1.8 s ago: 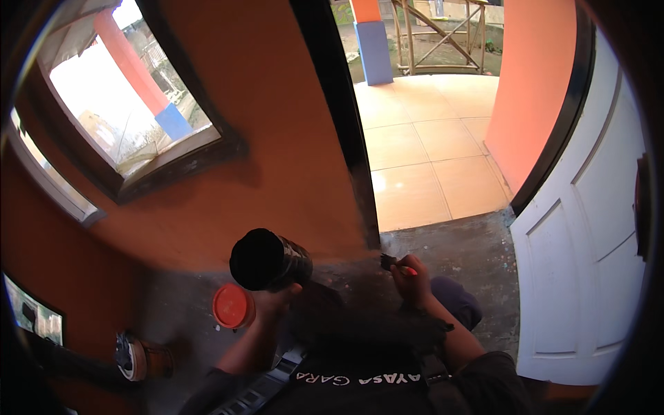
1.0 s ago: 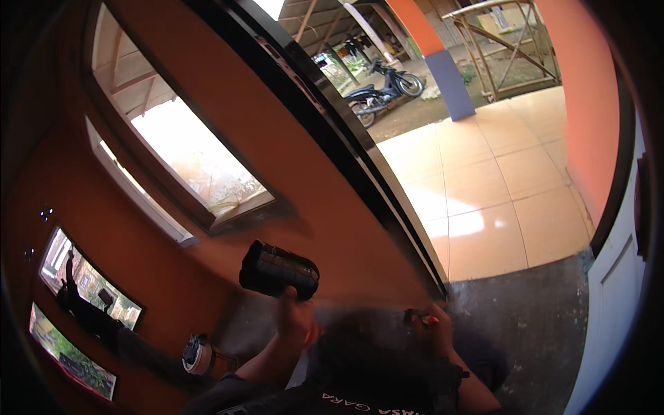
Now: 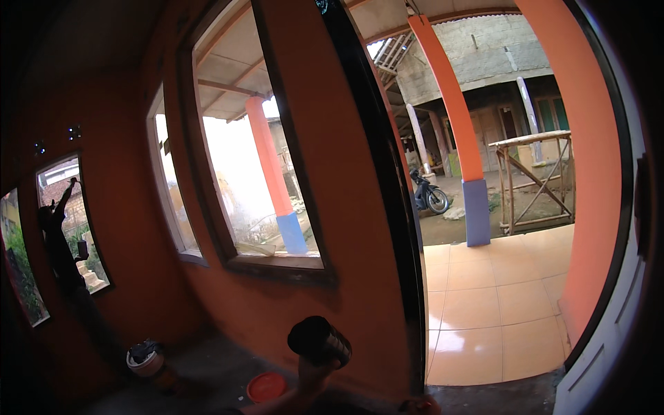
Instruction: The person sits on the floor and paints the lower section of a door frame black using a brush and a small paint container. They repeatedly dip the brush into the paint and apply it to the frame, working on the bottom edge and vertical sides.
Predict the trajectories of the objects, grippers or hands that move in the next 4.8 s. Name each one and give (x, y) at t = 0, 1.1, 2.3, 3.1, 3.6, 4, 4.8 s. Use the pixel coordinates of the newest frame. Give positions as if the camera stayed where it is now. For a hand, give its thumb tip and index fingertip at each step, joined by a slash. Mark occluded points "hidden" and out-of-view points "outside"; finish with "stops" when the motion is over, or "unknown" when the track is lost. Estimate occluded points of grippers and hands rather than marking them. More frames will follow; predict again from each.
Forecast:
black paint container: (320, 342) (341, 357) (334, 379) (356, 384) (347, 386) (329, 386) (315, 381)
paintbrush with red-tipped handle: (415, 406) (431, 411) (440, 414) (377, 376) (351, 361) (337, 365) (318, 357)
left hand: (336, 364)/(331, 341) (353, 380)/(354, 359) (342, 404)/(339, 379) (348, 410)/(342, 368) (334, 412)/(326, 372) (321, 411)/(309, 369) outside
right hand: (412, 401)/(407, 408) (427, 406)/(434, 411) (439, 414)/(444, 414) (372, 399)/(379, 381) outside/(350, 390) (322, 413)/(341, 379) (307, 403)/(319, 368)

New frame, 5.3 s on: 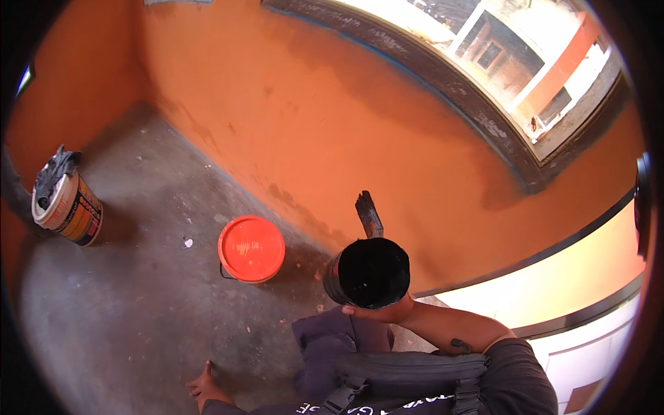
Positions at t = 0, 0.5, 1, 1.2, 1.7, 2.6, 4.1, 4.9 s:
black paint container: (368, 274) (351, 264) (404, 263) (388, 274) (401, 299) (492, 367) (485, 386) (419, 356)
paintbrush with red-tipped handle: (371, 226) (351, 215) (390, 209) (385, 220) (430, 265) (489, 387) (479, 404) (443, 345)
left hand: (210, 365)/(182, 385) (216, 373)/(189, 396) (218, 368)/(188, 392) (218, 368)/(187, 390) (214, 352)/(186, 362) (333, 368)/(334, 349) outside (413, 374)/(427, 338)
right hand: (344, 315)/(369, 253) (318, 302)/(320, 257) (363, 308)/(374, 272) (341, 322)/(345, 289) (377, 338)/(413, 284) (464, 379)/(494, 361) (456, 399)/(486, 380) (403, 369)/(435, 352)

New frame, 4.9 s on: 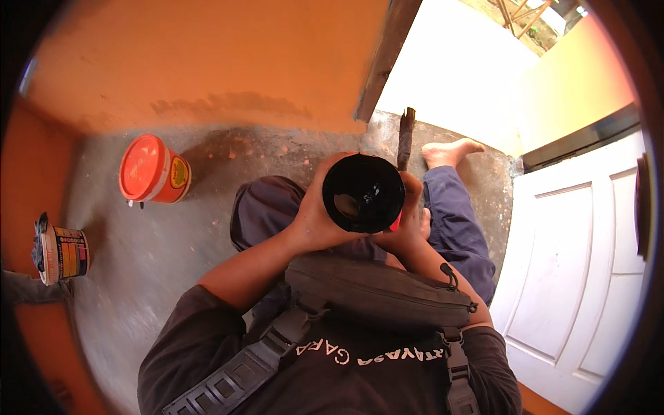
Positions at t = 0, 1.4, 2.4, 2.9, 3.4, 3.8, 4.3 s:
black paint container: (363, 193) (348, 175) (342, 171) (342, 154) (347, 153) (350, 168) (350, 178)
paintbrush with red-tipped handle: (404, 161) (364, 156) (352, 162) (385, 105) (412, 103) (408, 134) (411, 162)
left hand: (374, 232)/(353, 155) (355, 203)/(333, 138) (350, 200)/(328, 135) (349, 196)/(331, 129) (350, 202)/(337, 132) (350, 210)/(341, 144) (354, 214)/(343, 157)
right hand: (348, 227)/(393, 177) (354, 177)/(353, 153) (346, 179)/(342, 160) (397, 84)/(391, 87) (438, 74)/(419, 83) (436, 113)/(421, 116) (431, 155)/(424, 151)

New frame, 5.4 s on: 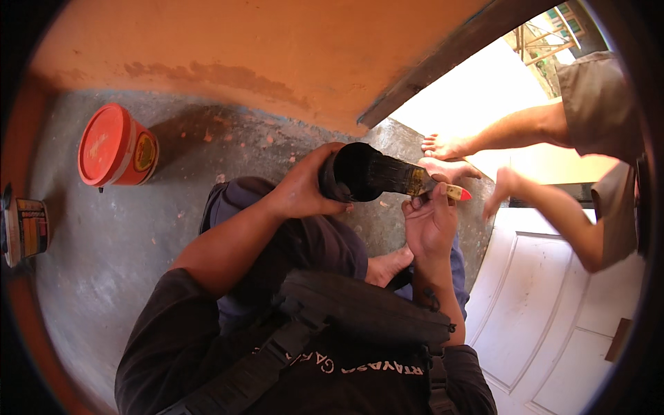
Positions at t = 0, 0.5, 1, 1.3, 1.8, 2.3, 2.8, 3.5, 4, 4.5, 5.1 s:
paintbrush with red-tipped handle: (419, 182) (421, 169) (578, 79) (587, 61) (586, 53) (571, 56) (557, 60) (596, 62) (578, 52) (570, 52) (559, 53)
right hand: (442, 185)/(433, 174) (444, 176)/(439, 162) (596, 114)/(594, 96) (604, 87)/(602, 74) (602, 77)/(599, 65) (582, 75)/(587, 71) (561, 80)/(570, 82) (606, 85)/(612, 84) (584, 70)/(597, 76) (572, 65)/(587, 73) (557, 69)/(576, 74)

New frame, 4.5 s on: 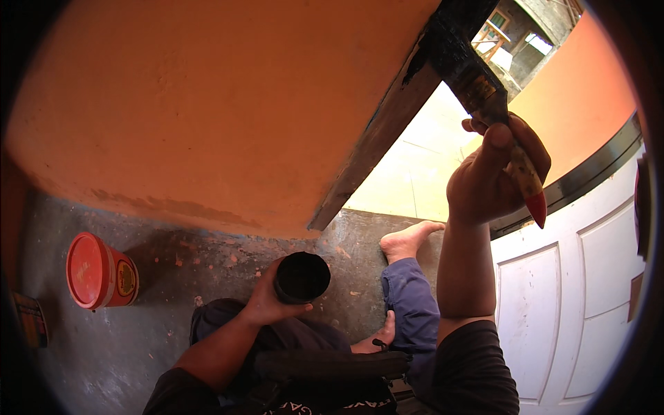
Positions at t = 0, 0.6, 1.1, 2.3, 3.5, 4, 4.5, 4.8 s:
paintbrush with red-tipped handle: (491, 107) (478, 116) (469, 127) (449, 144) (428, 167) (419, 174) (408, 183) (401, 190)
right hand: (494, 127)/(515, 120) (477, 139)/(502, 130) (471, 148)/(494, 137) (449, 163)/(471, 154) (418, 183)/(443, 174) (409, 192)/(434, 182) (400, 200)/(424, 192) (395, 208)/(416, 202)

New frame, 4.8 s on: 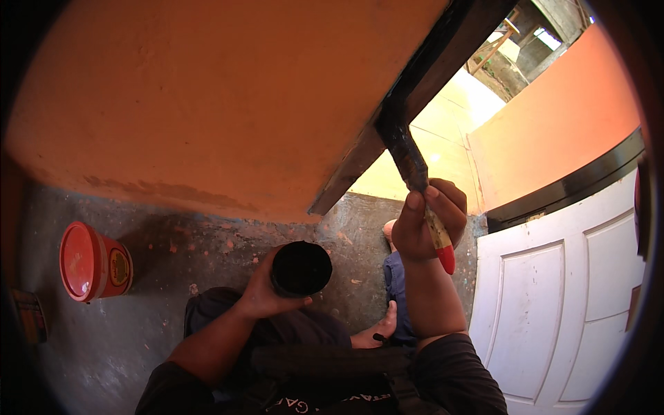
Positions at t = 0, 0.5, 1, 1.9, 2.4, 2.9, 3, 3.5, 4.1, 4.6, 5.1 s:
paintbrush with red-tipped handle: (415, 175) (482, 165) (457, 149) (426, 165) (413, 174) (405, 180) (403, 182) (395, 189) (382, 209) (442, 187) (419, 175)
right hand: (408, 195)/(432, 190) (471, 195)/(509, 190) (441, 171)/(475, 165) (414, 184)/(443, 180) (402, 191)/(429, 189) (395, 198)/(417, 198) (394, 199)/(415, 200) (389, 204)/(405, 204) (378, 221)/(397, 220) (428, 212)/(464, 212) (408, 196)/(434, 193)

